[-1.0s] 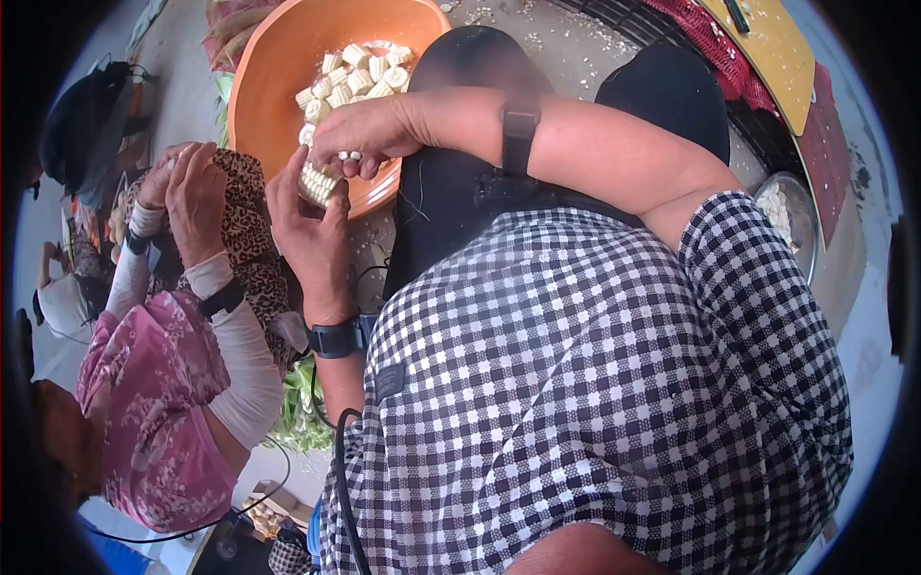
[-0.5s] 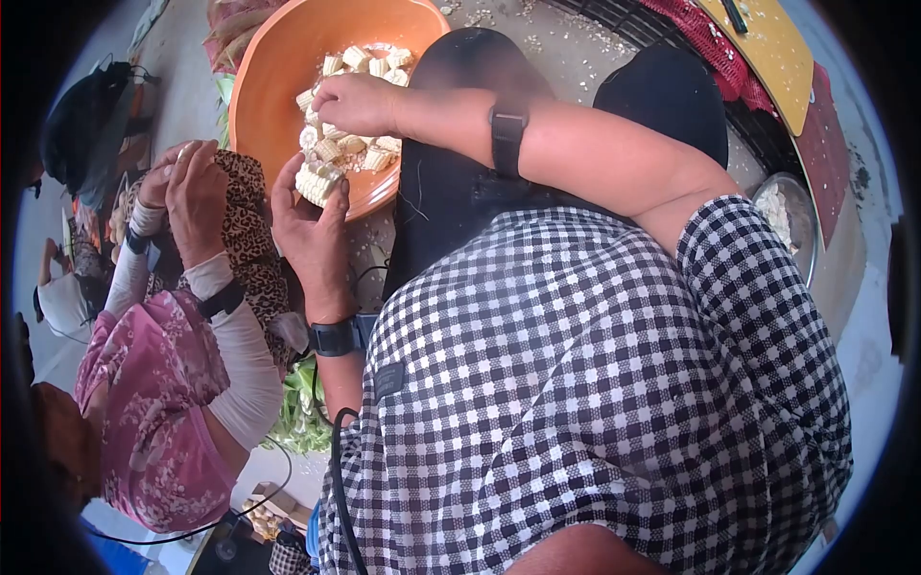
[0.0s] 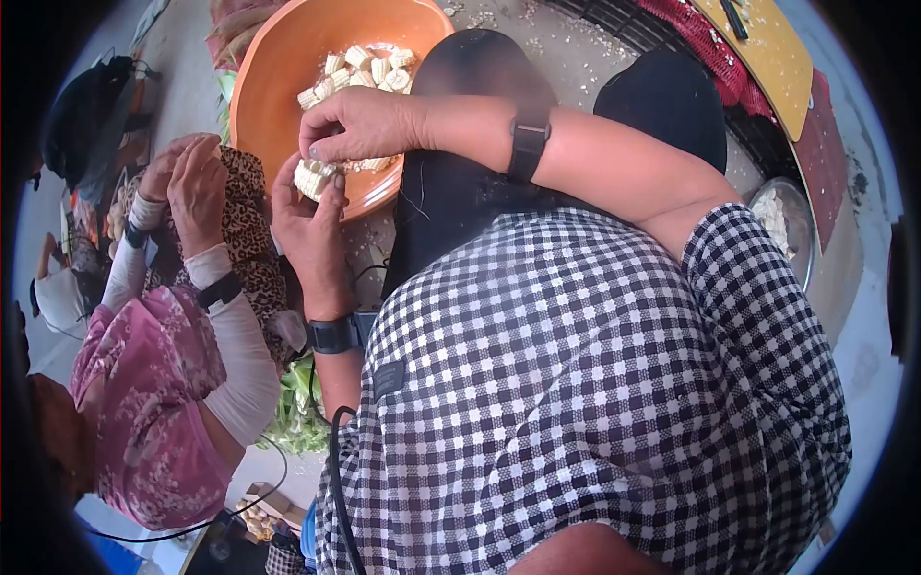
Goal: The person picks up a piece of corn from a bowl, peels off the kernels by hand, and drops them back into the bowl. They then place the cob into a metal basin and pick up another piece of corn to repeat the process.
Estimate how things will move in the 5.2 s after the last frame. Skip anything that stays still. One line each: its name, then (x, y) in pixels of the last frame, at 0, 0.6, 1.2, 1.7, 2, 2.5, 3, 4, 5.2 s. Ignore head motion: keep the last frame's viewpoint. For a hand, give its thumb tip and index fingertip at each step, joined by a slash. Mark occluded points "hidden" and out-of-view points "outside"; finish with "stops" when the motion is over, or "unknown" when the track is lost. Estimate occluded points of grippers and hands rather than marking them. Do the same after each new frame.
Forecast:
short piece of white corn on the cob: (315, 177) (337, 174) (347, 157) (369, 155) (359, 150) (335, 173) (327, 171) (338, 160) (327, 157)
left hand: (340, 179)/(308, 157) (358, 176)/(340, 146) (331, 161)/(353, 134) (370, 160)/(367, 122) (377, 169)/(345, 109) (362, 186)/(323, 129) (347, 185)/(313, 142) (355, 173)/(326, 125) (351, 165)/(314, 127)
right hand: (318, 157)/(313, 153) (349, 171)/(356, 163) (361, 139)/(361, 136) outside (515, 15)/(498, 17) (326, 111)/(311, 110) (312, 141)/(314, 136) (336, 138)/(326, 139) (394, 19)/(379, 17)

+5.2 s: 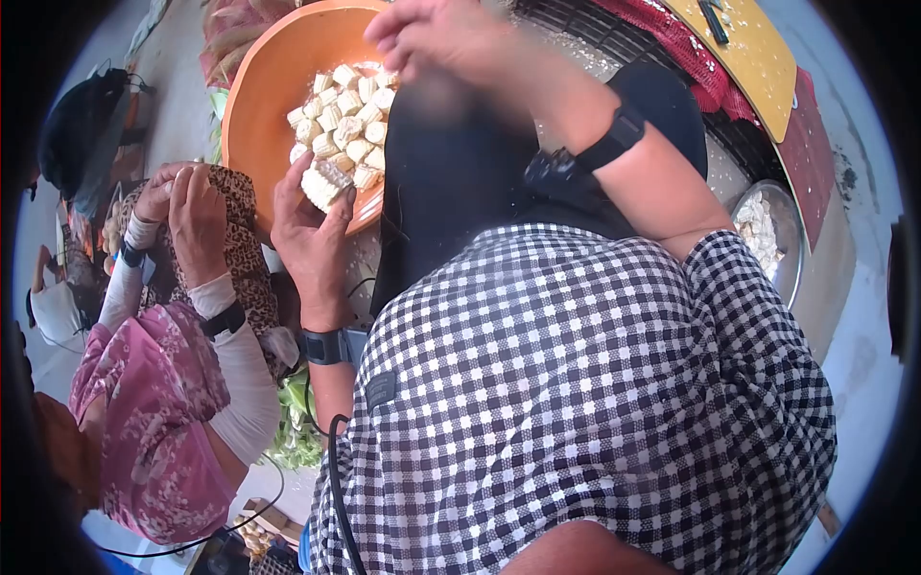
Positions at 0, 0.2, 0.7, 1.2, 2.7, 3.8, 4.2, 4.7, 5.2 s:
short piece of white corn on the cob: (325, 183) (323, 185) (330, 183) (330, 177) (339, 173) (335, 167) (337, 163) stops
left hand: (348, 190)/(311, 153) (348, 186)/(312, 153) (364, 181)/(324, 146) (357, 181)/(321, 145) (364, 176)/(319, 135) (367, 175)/(328, 137) (367, 170)/(329, 134) (368, 165)/(325, 129) (371, 164)/(324, 123)
right hand: (388, 47)/(373, 44) outside (322, 180)/(341, 156) (332, 156)/(336, 152) (323, 137)/(323, 145) (331, 148)/(342, 152) (335, 142)/(336, 144) (334, 119)/(336, 142) (337, 122)/(333, 131)

